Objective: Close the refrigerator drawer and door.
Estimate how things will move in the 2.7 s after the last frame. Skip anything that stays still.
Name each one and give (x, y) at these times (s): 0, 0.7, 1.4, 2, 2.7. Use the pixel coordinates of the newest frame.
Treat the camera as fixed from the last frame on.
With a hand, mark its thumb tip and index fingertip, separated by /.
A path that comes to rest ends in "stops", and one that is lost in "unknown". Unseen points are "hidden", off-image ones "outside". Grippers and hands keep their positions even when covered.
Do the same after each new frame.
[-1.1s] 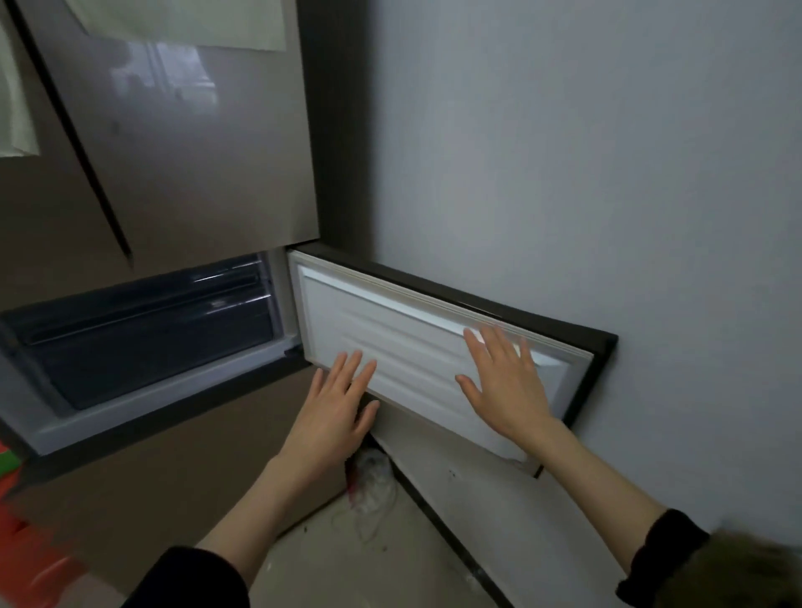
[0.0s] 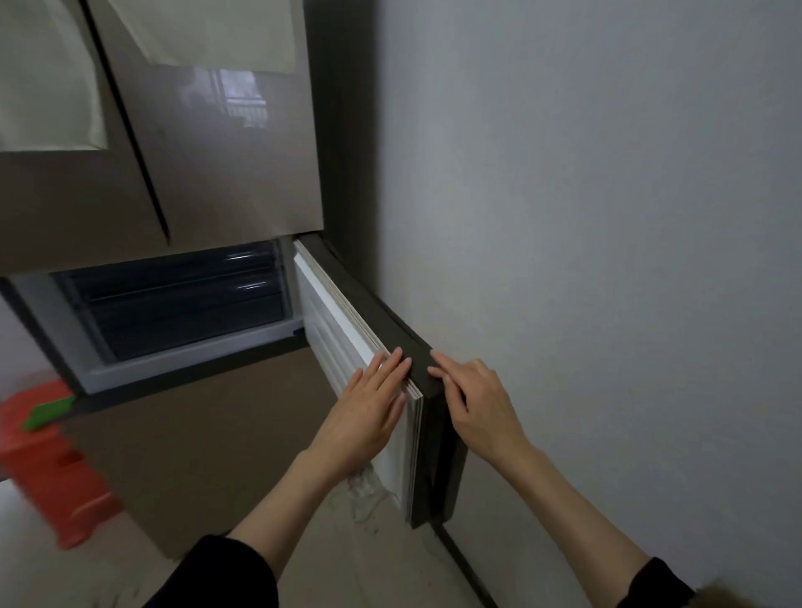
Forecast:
brown refrigerator compartment door with white lining: (366, 364) (181, 387) (153, 319) (131, 297) (133, 291)
left hand: (405, 392)/(410, 352) (130, 425)/(151, 388) outside outside outside
right hand: (441, 375)/(429, 348) (179, 416)/(167, 380) (57, 343)/(41, 311) (60, 307)/(46, 262) (68, 292)/(46, 243)

